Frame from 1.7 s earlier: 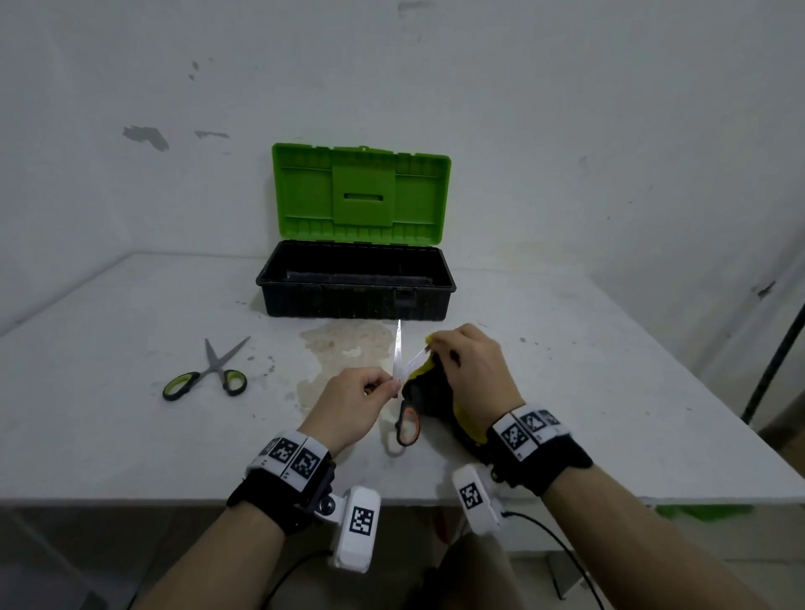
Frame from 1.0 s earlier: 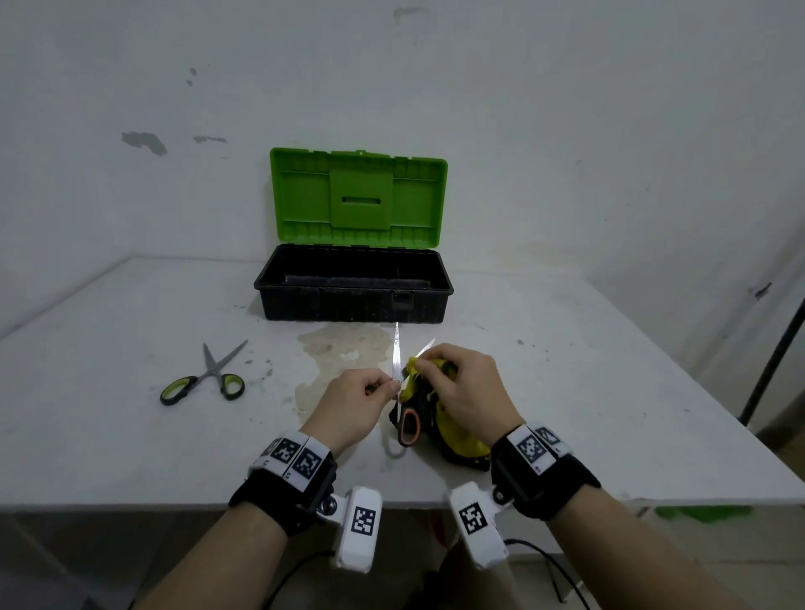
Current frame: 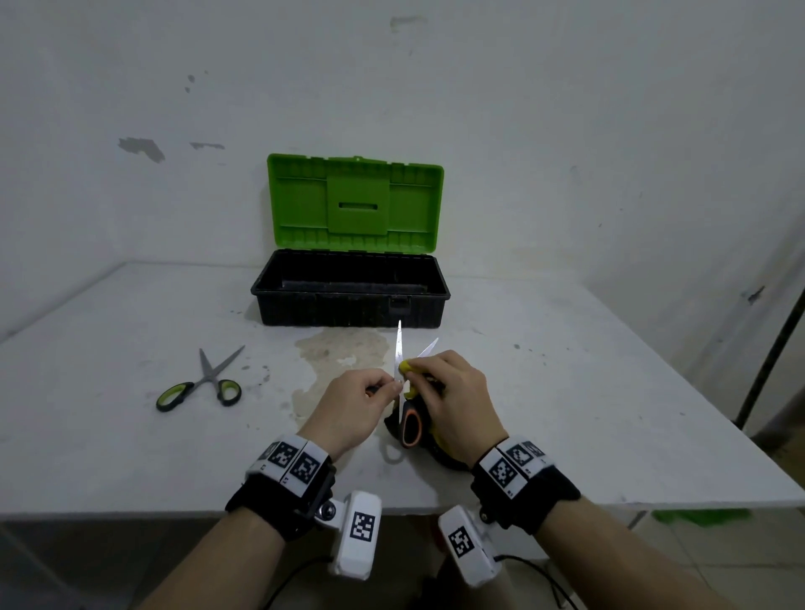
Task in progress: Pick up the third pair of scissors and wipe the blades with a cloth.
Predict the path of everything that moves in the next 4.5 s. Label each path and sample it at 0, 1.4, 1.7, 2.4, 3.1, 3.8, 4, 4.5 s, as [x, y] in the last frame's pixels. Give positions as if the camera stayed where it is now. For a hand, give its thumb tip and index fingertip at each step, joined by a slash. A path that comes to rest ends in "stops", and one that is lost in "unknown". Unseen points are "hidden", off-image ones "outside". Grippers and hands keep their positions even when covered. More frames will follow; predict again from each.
orange-handled scissors: [401, 385] [392, 387] [384, 391] [390, 395] [392, 408] [394, 405] [389, 399] [390, 386]
yellow and black cloth: [428, 421] [433, 422] [454, 410] [431, 425] [429, 431] [431, 408] [424, 434] [421, 445]
left hand: [400, 379]/[399, 399] [389, 380]/[385, 399] [381, 389]/[379, 406] [389, 392]/[388, 409] [391, 404]/[386, 421] [394, 400]/[390, 419] [386, 388]/[390, 409] [387, 379]/[390, 402]
right hand: [412, 374]/[407, 365] [423, 369]/[417, 366] [442, 354]/[440, 347] [404, 376]/[394, 378] [403, 387]/[396, 391] [416, 347]/[410, 351] [402, 379]/[392, 386] [391, 399]/[385, 400]

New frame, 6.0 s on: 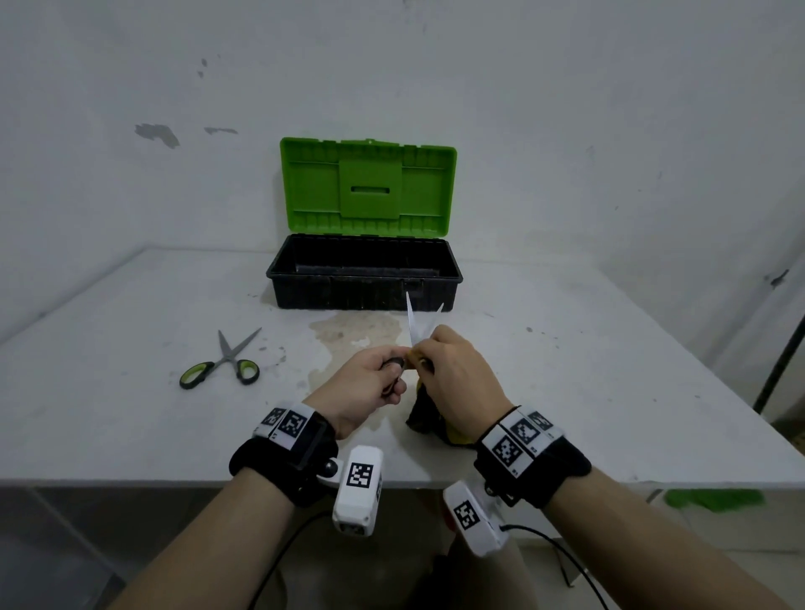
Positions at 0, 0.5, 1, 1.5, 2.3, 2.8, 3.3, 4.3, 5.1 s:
orange-handled scissors: [414, 353] [415, 349] [402, 360] [410, 383] [404, 373] [409, 372] [409, 375] [404, 381] [404, 381]
yellow and black cloth: [430, 413] [438, 405] [453, 400] [448, 408] [453, 410] [452, 411] [456, 410] [457, 404] [449, 419]
left hand: [394, 368]/[418, 359] [392, 350]/[418, 352] [404, 356]/[414, 363] [413, 379]/[409, 382] [404, 369]/[397, 376] [410, 372]/[403, 379] [409, 374]/[402, 380] [405, 382]/[399, 385] [407, 384]/[403, 382]
right hand: [415, 356]/[411, 362] [422, 347]/[418, 350] [430, 343]/[430, 346] [415, 360]/[422, 360] [433, 362]/[427, 357] [429, 363]/[422, 355] [431, 353]/[432, 356] [441, 341]/[443, 349] [432, 362]/[433, 366]

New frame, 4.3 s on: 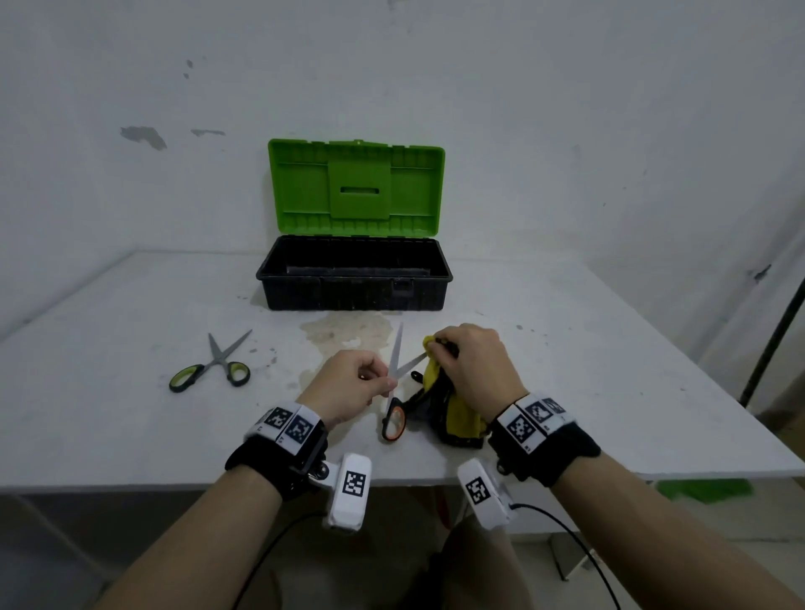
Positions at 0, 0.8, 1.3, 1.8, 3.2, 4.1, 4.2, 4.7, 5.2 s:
orange-handled scissors: [394, 380] [394, 380] [399, 373] [401, 368] [396, 358] [385, 352] [388, 354] [379, 354] [379, 359]
yellow and black cloth: [447, 401] [439, 416] [438, 420] [436, 420] [426, 414] [420, 404] [418, 407] [418, 411] [428, 394]
left hand: [395, 381]/[389, 384] [397, 383]/[393, 381] [383, 376]/[394, 369] [396, 374]/[391, 358] [399, 359]/[393, 352] [385, 343]/[385, 341] [389, 347]/[390, 344] [374, 339]/[380, 339] [374, 346]/[378, 352]
right hand: [430, 340]/[432, 347] [421, 360]/[423, 365] [417, 360]/[420, 363] [408, 367]/[410, 370] [407, 360]/[411, 361] [406, 351]/[400, 343] [403, 352]/[399, 347] [403, 361]/[399, 358] [429, 329]/[423, 327]

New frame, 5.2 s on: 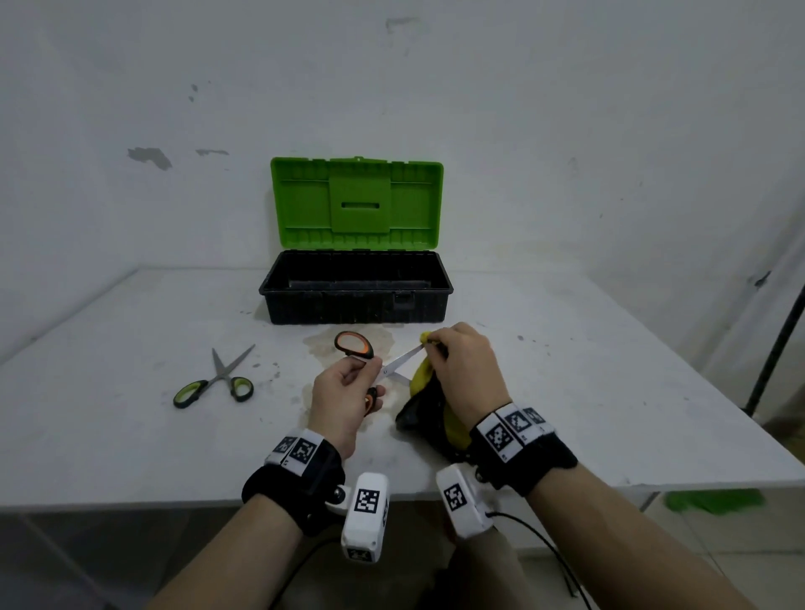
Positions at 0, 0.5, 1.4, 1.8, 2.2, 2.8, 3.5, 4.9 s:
yellow and black cloth: [430, 407] [432, 409] [409, 434] [408, 435] [403, 434] [404, 432] [407, 423] [428, 426]
left hand: [376, 359]/[380, 366] [375, 357]/[380, 364] [374, 358]/[380, 368] [351, 347]/[374, 352] [361, 354]/[387, 358] stops
right hand: [430, 342]/[424, 340] [431, 345]/[427, 347] [396, 379]/[389, 379] [397, 376]/[392, 380] [384, 372]/[383, 379] [383, 376]/[380, 380] [385, 364]/[384, 368] [421, 362]/[418, 367]

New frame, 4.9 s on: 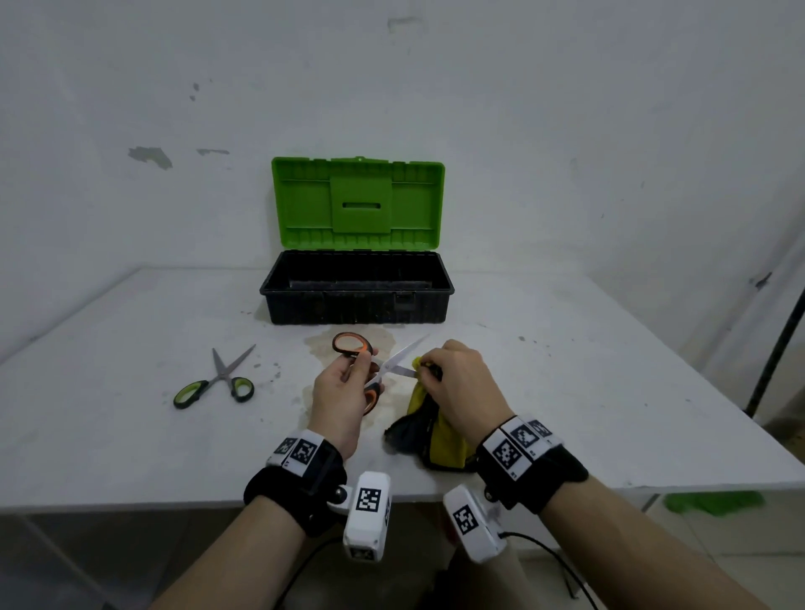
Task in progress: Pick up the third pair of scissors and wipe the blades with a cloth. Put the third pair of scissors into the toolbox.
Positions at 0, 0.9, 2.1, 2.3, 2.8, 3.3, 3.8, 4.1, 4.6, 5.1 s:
orange-handled scissors: [381, 369] [378, 348] [413, 324] [426, 321] [412, 319] [383, 300] [390, 241] [344, 272] hidden hidden
yellow and black cloth: [429, 428] [461, 411] [468, 398] stops
left hand: [362, 351]/[376, 353] [356, 335]/[373, 342] [366, 320]/[370, 314] [366, 336]/[368, 326] [383, 349]/[391, 345] [371, 320]/[378, 322] [278, 261]/[278, 258] [266, 288]/[266, 282] [268, 286]/[268, 280] [261, 308]/[256, 301]
right hand: [422, 363]/[419, 368] [478, 348]/[473, 347] [420, 350]/[418, 362] [438, 347]/[437, 360] [426, 336]/[426, 348] [374, 313]/[399, 332] [385, 250]/[405, 267] [337, 278]/[358, 279] [331, 304]/[347, 299] [349, 287]/[357, 296]

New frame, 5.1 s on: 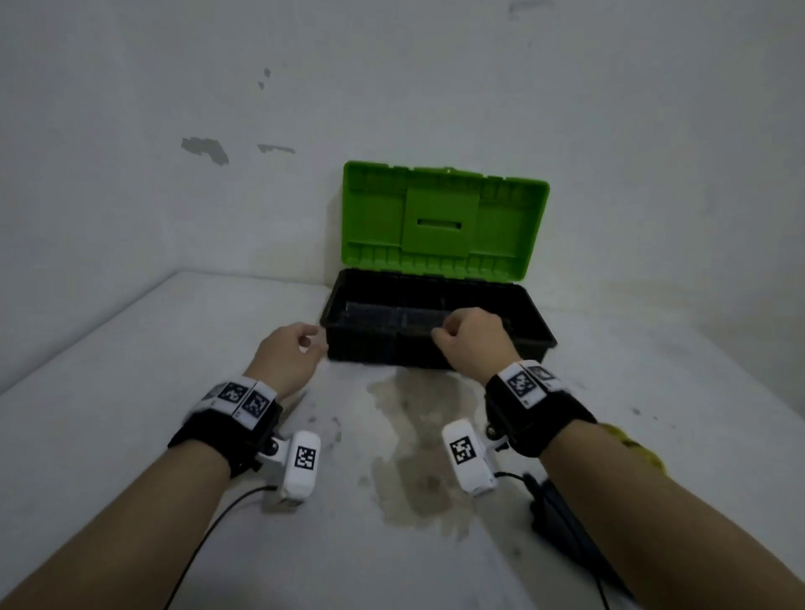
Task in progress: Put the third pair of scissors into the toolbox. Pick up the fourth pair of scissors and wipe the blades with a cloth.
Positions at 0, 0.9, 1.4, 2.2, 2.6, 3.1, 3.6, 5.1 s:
green-handled scissors: [280, 432] [280, 432] [409, 437] [514, 487] [521, 490] [535, 486] [535, 486] [524, 500]
yellow and black cloth: [591, 507] [591, 507] [604, 501] [607, 545] [579, 528] [587, 551] [594, 552] [603, 546]
left hand: [322, 343]/[314, 331] [247, 442]/[238, 457] [388, 455]/[397, 457] [526, 498]/[518, 516] [531, 496]/[521, 518] [551, 492]/[538, 517] [557, 496]/[543, 524] [540, 510]/[531, 540]
right hand: [435, 331]/[443, 341] [607, 443]/[623, 445] [609, 408]/[605, 420] [594, 480]/[583, 481] [557, 509]/[539, 486] [556, 490]/[558, 523] [560, 497]/[551, 488] [601, 456]/[587, 451]

